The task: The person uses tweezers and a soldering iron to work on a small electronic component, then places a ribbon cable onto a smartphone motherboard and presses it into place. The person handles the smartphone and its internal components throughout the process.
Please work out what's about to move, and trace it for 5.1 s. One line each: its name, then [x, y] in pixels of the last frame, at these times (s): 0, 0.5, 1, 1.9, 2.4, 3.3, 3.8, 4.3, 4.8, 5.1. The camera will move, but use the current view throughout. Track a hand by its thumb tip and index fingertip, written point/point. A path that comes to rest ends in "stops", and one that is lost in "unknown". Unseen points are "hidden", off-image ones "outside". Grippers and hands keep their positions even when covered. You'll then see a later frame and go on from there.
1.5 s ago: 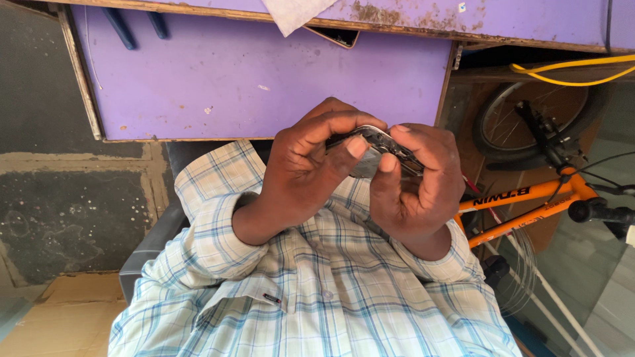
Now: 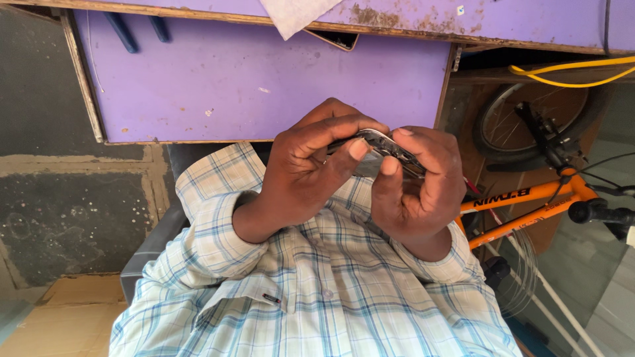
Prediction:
opened smartphone with exposed battery: [377, 152] [376, 151] [376, 151] [370, 154] [371, 155] [371, 156] [369, 147] [364, 122] [352, 112] [346, 121]
left hand: [359, 147]/[377, 134] [358, 149]/[376, 133] [357, 149]/[376, 132] [354, 146]/[368, 138] [356, 150]/[372, 138] [357, 153]/[373, 139] [350, 155]/[347, 104] [302, 134]/[300, 111] [284, 113]/[280, 87] [280, 110]/[277, 83]

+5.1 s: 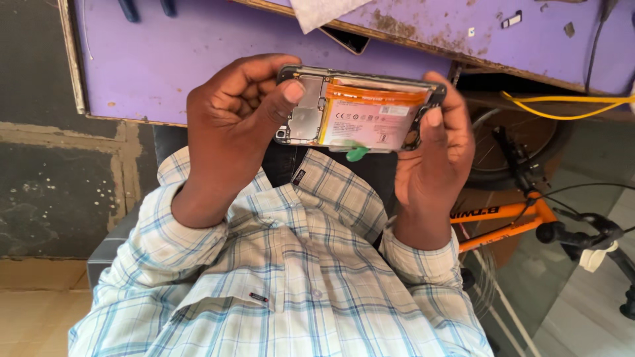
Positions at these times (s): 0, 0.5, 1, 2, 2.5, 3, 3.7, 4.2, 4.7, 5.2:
opened smartphone with exposed battery: [357, 111] [354, 122] [348, 116] [331, 100] [332, 103] [335, 95] [341, 76] [339, 97] [336, 98] [332, 93]
left hand: [295, 89]/[293, 62] [309, 99]/[312, 75] [333, 106]/[316, 76] [318, 72]/[309, 46] [323, 74]/[316, 48] [325, 77]/[310, 23] [330, 85]/[327, 54] [319, 97]/[310, 61] [320, 98]/[308, 64] [318, 91]/[307, 57]
right hand: [432, 114]/[433, 80] [402, 117]/[415, 95] [392, 117]/[408, 107] [395, 129]/[385, 102] [384, 128]/[373, 112] [392, 126]/[378, 108] [397, 125]/[386, 103] [391, 153]/[398, 125] [386, 157]/[398, 130] [383, 151]/[387, 123]

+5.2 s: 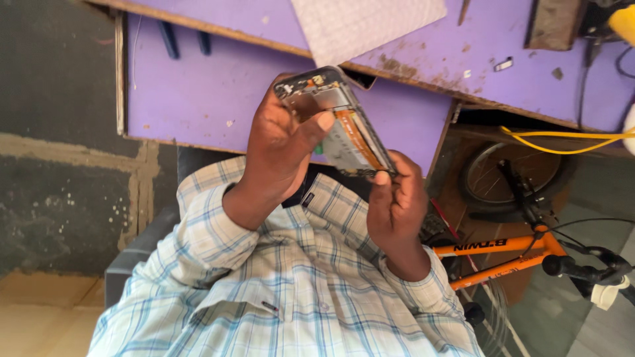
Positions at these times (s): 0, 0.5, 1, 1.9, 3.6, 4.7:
opened smartphone with exposed battery: [337, 123] [335, 79] [363, 0] outside outside outside
white bubble wrap sheet: [359, 22] [359, 22] [359, 22] [359, 22] outside outside
left hand: [326, 120]/[317, 93] [332, 89]/[338, 62] outside outside outside [358, 27]/outside
right hand: [381, 176]/[385, 152] [365, 146]/[358, 119] [338, 78]/[349, 56] [308, 37]/[313, 8] outside outside

